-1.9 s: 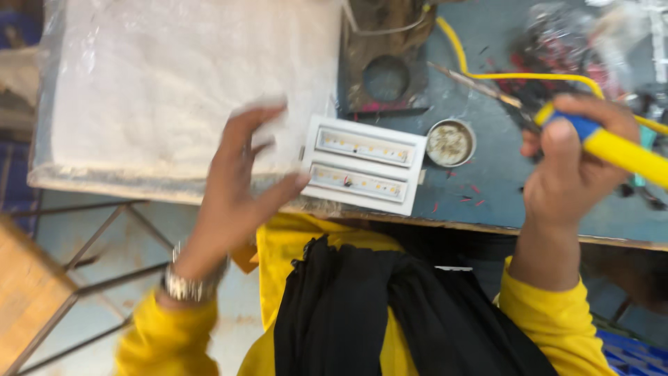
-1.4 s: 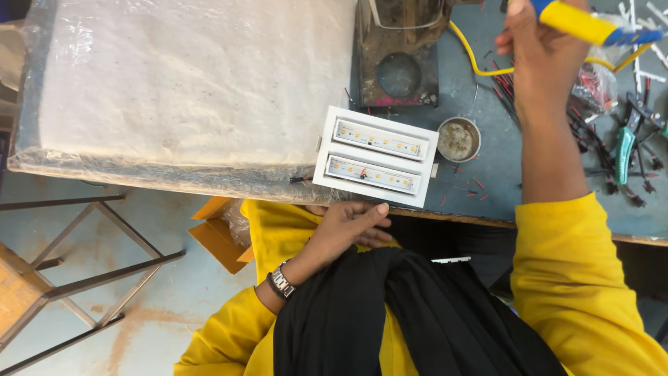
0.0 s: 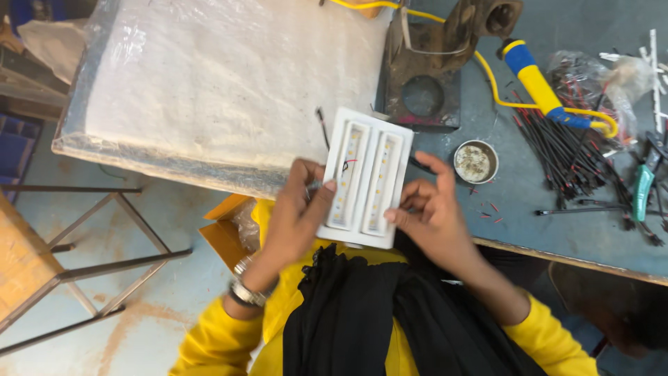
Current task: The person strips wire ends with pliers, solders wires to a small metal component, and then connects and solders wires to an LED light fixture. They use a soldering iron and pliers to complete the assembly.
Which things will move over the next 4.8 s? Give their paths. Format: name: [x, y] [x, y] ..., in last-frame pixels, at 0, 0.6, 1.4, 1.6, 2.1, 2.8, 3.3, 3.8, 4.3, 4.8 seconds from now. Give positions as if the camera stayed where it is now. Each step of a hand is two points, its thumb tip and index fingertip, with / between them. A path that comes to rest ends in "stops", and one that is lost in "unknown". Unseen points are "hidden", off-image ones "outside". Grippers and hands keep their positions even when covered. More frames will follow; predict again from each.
yellow and blue soldering iron: [521, 61] [521, 61] [521, 61] [521, 61] [521, 61] [521, 61] [521, 61] [517, 52] [574, 203] [480, 202]
white LED light fixture: [364, 179] [371, 186] stops
left hand: [332, 184]/[327, 183] [369, 152]/[370, 145] [371, 174]/[363, 160] [368, 174]/[365, 160] [368, 171]/[363, 152] [371, 169]/[368, 145] [374, 166]/[372, 146] stops
right hand: [391, 214]/[417, 157] [387, 218]/[428, 156] [379, 228]/[425, 186] [379, 227]/[427, 182] [378, 221]/[430, 168] [383, 218]/[435, 150] [485, 154]/[537, 121] [518, 78]/[544, 56] [608, 212]/[627, 199] [505, 215]/[517, 206]

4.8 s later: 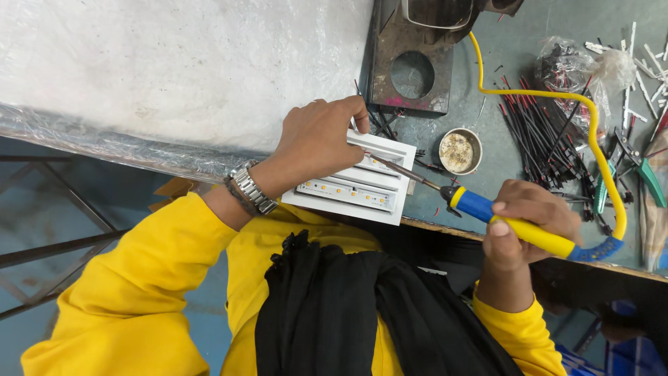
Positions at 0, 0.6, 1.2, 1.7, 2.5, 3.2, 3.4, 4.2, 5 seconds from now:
yellow and blue soldering iron: [478, 207] [487, 205] [478, 196] [476, 197] [557, 205] [535, 195] [533, 198] [544, 204] [550, 205]
left hand: [355, 151]/[358, 134] [356, 152]/[358, 134] [353, 152]/[358, 134] [354, 152]/[358, 135] [358, 153]/[356, 133] [362, 162]/[365, 159] [363, 161]/[365, 156] [369, 168]/[374, 153] [365, 167]/[366, 161]
right hand: [497, 218]/[508, 208] [510, 218]/[517, 209] [502, 207]/[513, 201] [499, 207]/[515, 200] [597, 222]/[596, 207] [560, 217]/[570, 198] [558, 219]/[570, 202] [569, 226]/[579, 210] [575, 228]/[584, 211]

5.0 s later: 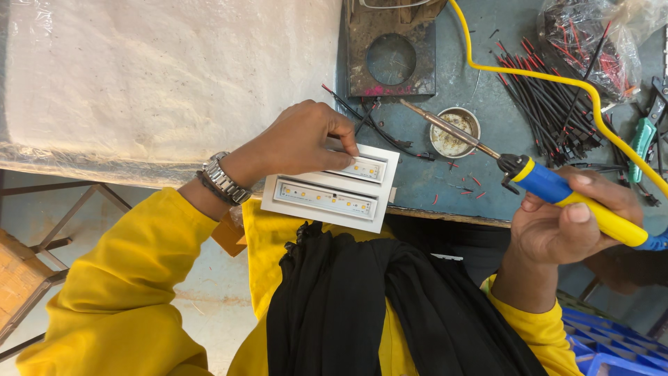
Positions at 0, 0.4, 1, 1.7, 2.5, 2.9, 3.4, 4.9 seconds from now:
yellow and blue soldering iron: [546, 184] [574, 142] [588, 36] [501, 5] stops
white LED light fixture: [332, 182] [331, 185] [338, 161] [339, 160] [339, 160] [340, 161] [341, 161] [343, 151]
left hand: [348, 163]/[349, 157] [335, 168]/[345, 155] [333, 139]/[333, 131] [330, 133]/[328, 128] [322, 136]/[328, 129] [326, 138]/[328, 128] [332, 142]/[336, 135] [349, 132]/[340, 105]
right hand: [581, 206]/[595, 185] [608, 173]/[622, 153] [620, 52]/[626, 39] [387, 146]/[395, 137] [352, 135]/[365, 134] [352, 140]/[360, 135] [357, 136]/[360, 130] [359, 130]/[352, 126]

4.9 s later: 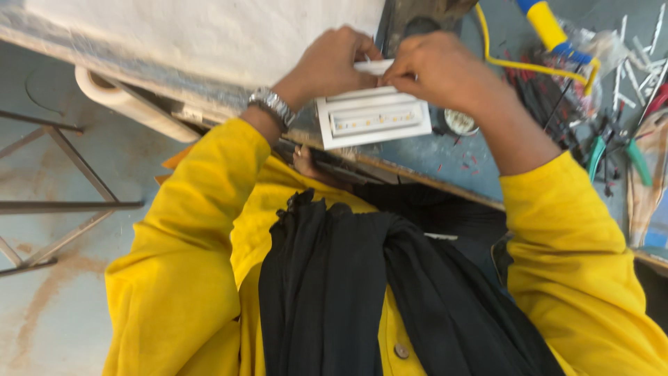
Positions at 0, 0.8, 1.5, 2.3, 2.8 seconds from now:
left hand: [383, 85]/[378, 62] [375, 86]/[376, 71] [378, 85]/[376, 67] [373, 86]/[374, 74] [373, 86]/[366, 77]
right hand: [395, 83]/[387, 80] [396, 85]/[398, 81] [392, 77]/[385, 81] [403, 80]/[401, 74] [415, 97]/[415, 86]

